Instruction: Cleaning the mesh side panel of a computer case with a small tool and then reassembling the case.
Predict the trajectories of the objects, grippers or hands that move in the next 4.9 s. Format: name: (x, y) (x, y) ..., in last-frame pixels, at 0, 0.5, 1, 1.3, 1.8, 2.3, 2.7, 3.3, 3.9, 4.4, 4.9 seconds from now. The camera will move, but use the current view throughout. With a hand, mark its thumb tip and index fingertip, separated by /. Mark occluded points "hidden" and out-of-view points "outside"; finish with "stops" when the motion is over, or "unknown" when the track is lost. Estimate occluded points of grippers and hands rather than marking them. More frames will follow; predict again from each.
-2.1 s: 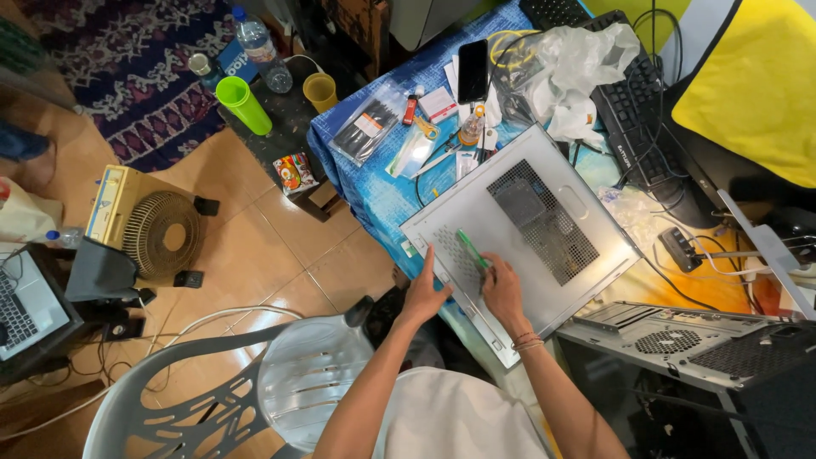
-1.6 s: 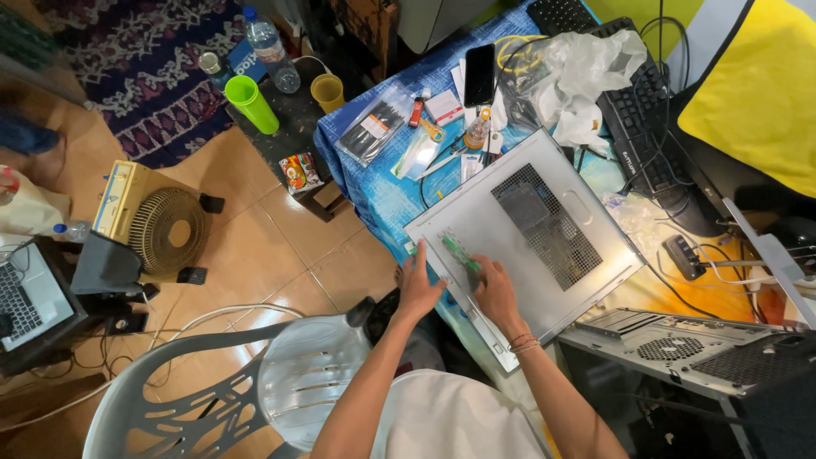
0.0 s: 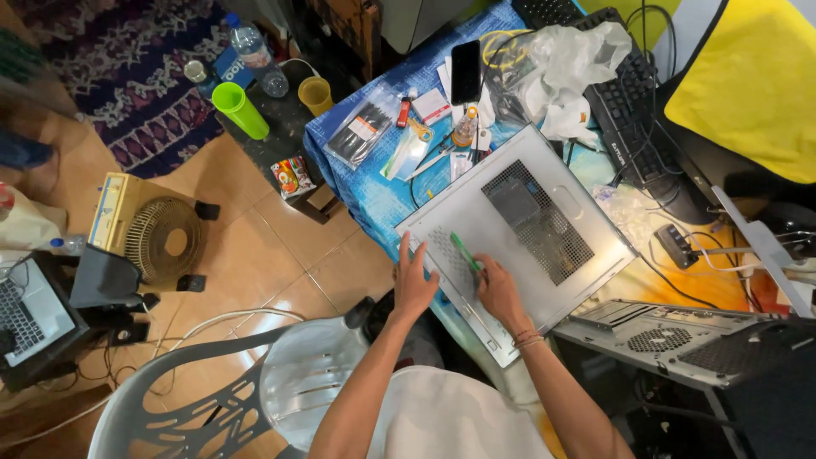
green toothbrush: (465, 252) (466, 268) (471, 278) (474, 277) (473, 276) (469, 281) (478, 276) (470, 297) (473, 302) (485, 303) (499, 316)
left hand: (434, 272)/(425, 243) (442, 299)/(438, 274) (445, 304)/(441, 278) (446, 301)/(439, 271) (450, 303)/(441, 270) (453, 302)/(441, 268) (452, 302)/(439, 267) (454, 305)/(439, 268) (454, 306)/(437, 268) (467, 316)/(431, 282) (462, 320)/(457, 316)
right hand: (482, 278)/(473, 258) (481, 290)/(473, 273) (485, 300)/(477, 284) (489, 301)/(481, 283) (490, 298)/(481, 282) (484, 300)/(474, 284) (497, 297)/(487, 281) (490, 318)/(478, 297) (496, 328)/(483, 309) (504, 326)/(492, 307) (516, 338)/(506, 323)

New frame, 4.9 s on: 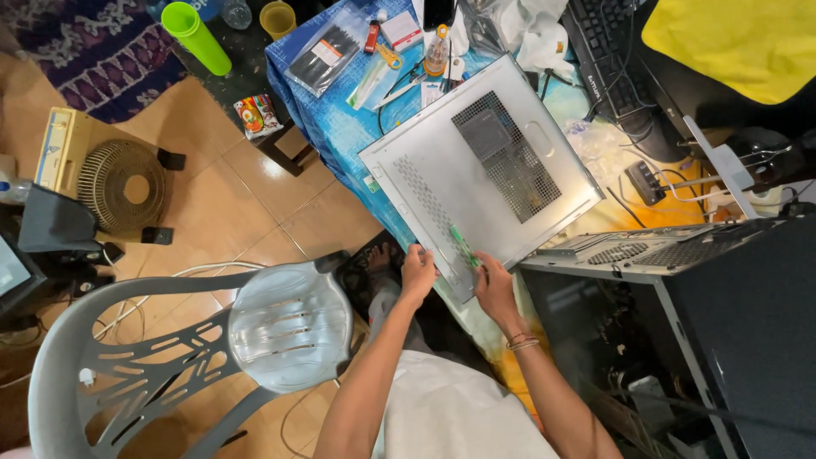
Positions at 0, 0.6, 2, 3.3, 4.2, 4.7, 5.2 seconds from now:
green toothbrush: (465, 247) (481, 275) (479, 259) (458, 241) (455, 229) (436, 224) (442, 204)
left hand: (428, 252)/(425, 250) (424, 250)/(420, 250) (423, 250)/(419, 250) (418, 249)/(407, 220) (421, 248)/(407, 219) (411, 228)/(400, 205) (404, 215)/(396, 188)
right hand: (481, 268)/(473, 254) (497, 294)/(488, 279) (492, 281)/(486, 266) (475, 262)/(467, 248) (470, 249)/(464, 236) (457, 248)/(444, 228) (456, 227)/(452, 211)

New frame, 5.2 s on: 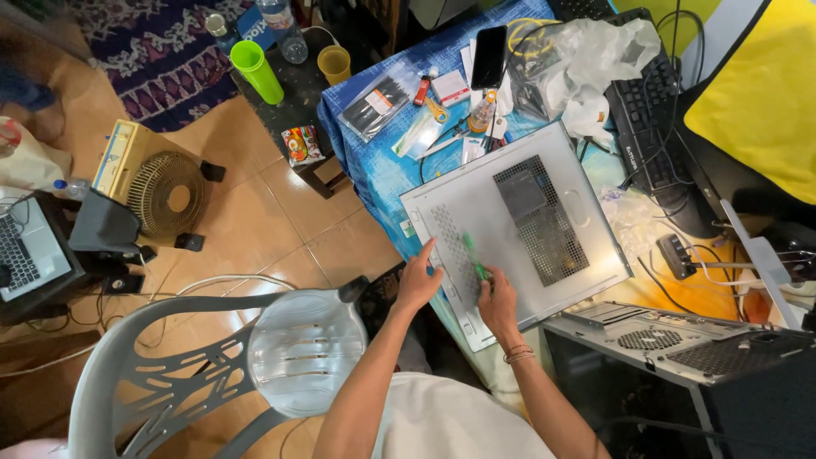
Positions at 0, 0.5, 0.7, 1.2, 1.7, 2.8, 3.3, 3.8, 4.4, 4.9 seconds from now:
green toothbrush: (474, 258) (463, 244) (455, 248) (445, 233) (434, 227) (435, 212) (436, 221) (449, 209) (463, 197) (493, 192)
left hand: (438, 269)/(433, 240) (436, 261)/(430, 227) (434, 260)/(428, 224) (433, 254)/(423, 217) (431, 248)/(402, 218) (432, 247)/(409, 231) (437, 253)/(417, 236) (431, 247)/(409, 226) (426, 226)/(402, 205) (449, 207)/(449, 176)
right hand: (486, 282)/(483, 266) (476, 266)/(471, 253) (465, 264)/(462, 252) (458, 251)/(454, 239) (446, 244)/(443, 231) (450, 236)/(442, 215) (452, 247)/(443, 227) (461, 237)/(455, 219) (473, 225)/(468, 209) (497, 220)/(497, 202)

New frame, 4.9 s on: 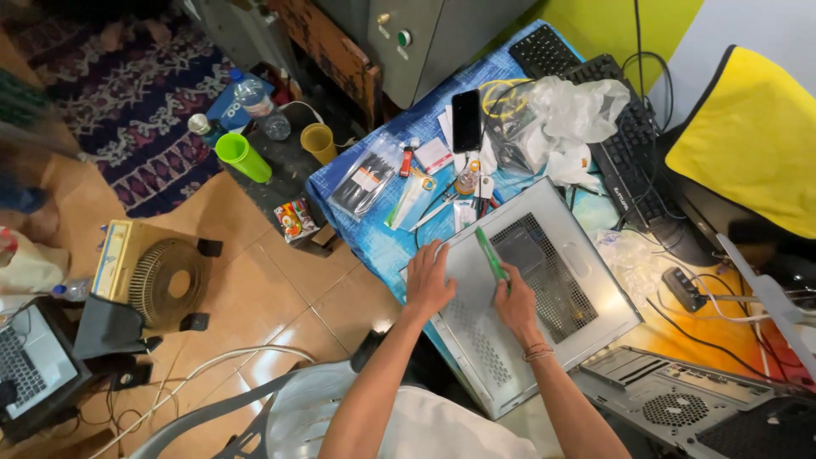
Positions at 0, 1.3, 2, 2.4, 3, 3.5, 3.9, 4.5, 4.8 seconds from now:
green toothbrush: (492, 256) (453, 268) (477, 379) (514, 427) (531, 456) (560, 402) (578, 358) (537, 246) (547, 204)
left hand: (451, 280)/(446, 248) (397, 287)/(392, 277) (435, 342)/(437, 335) (470, 382)/(467, 372) (474, 386)/(469, 379) (473, 390)/(462, 379) (511, 346)/(508, 337) (488, 264)/(491, 220) (490, 264)/(493, 212)
right hand: (501, 284)/(498, 265) (469, 297)/(464, 280) (495, 390)/(486, 374) (522, 436)/(517, 421) outside/(528, 445) (541, 412)/(539, 406) (549, 364)/(543, 362) (524, 278)/(518, 278) (538, 239)/(533, 239)

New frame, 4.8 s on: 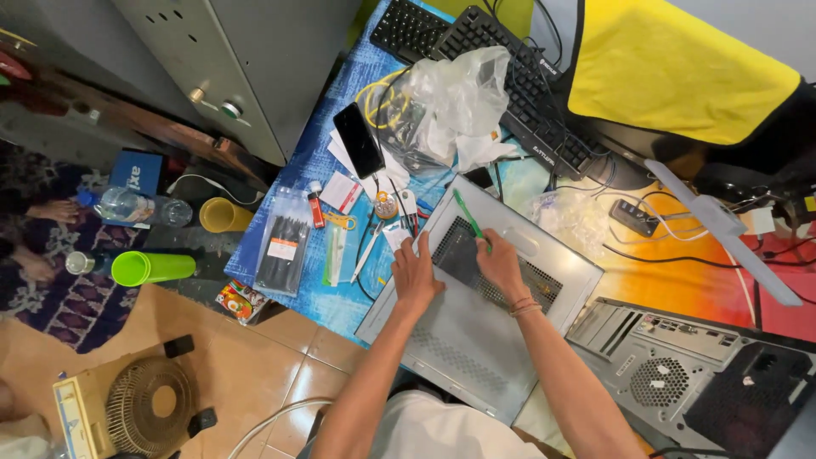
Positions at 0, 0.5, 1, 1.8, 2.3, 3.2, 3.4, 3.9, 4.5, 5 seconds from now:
green toothbrush: (469, 218) (489, 209) (521, 241) (424, 265) (375, 257) (378, 268) stops
computer case side panel with mesh vent: (479, 301) (480, 299) (477, 302) (473, 304) (472, 303) (476, 309) (468, 315) (453, 417) outside outside
left hand: (443, 288)/(424, 233) (443, 289)/(426, 226) (442, 287)/(425, 226) (408, 285)/(386, 259) (377, 276)/(376, 267) (403, 256)/(404, 272) (386, 270)/(388, 284) (329, 375)/(331, 362) (378, 435)/(383, 423) outside/(308, 418)
right hand: (480, 241)/(476, 238) (502, 233)/(499, 229) (528, 268)/(524, 267) (437, 291)/(436, 292) (378, 302)/(380, 289) (517, 325)/(522, 319) (525, 328)/(522, 327) (543, 385)/(546, 371) (603, 429)/(577, 396) (593, 425)/(585, 392)

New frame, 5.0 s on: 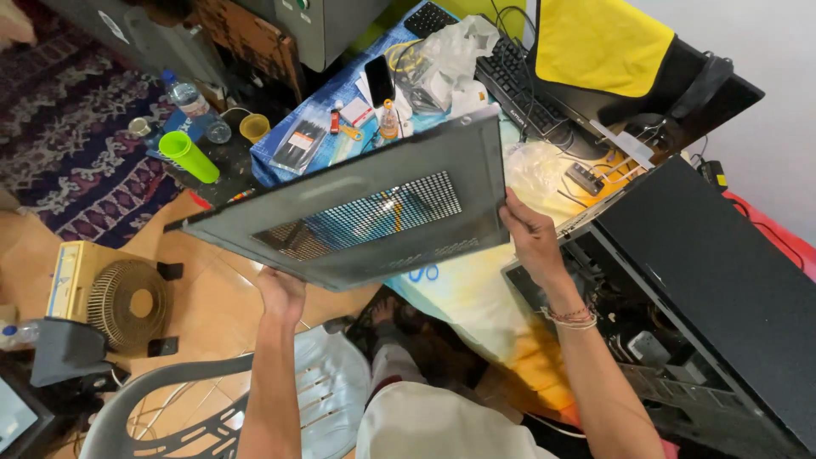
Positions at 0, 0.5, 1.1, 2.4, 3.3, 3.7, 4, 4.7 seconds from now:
computer case side panel with mesh vent: (370, 214) (401, 285) (396, 243) (594, 332) (659, 340) (680, 347) (668, 350) (677, 359)
left hand: (273, 260)/(286, 237) (301, 277)/(304, 240) (320, 223)/(309, 210) (584, 257)/(570, 170) (561, 262)/(543, 236) (565, 265)/(547, 234) (548, 263)/(521, 220) (560, 268)/(533, 237)
right hand: (507, 211)/(505, 188) (506, 272)/(516, 214) (497, 287)/(492, 274) (636, 389)/(646, 381) (678, 425)/(708, 450) (709, 444)/(730, 458) (699, 438)/outside (709, 433)/outside

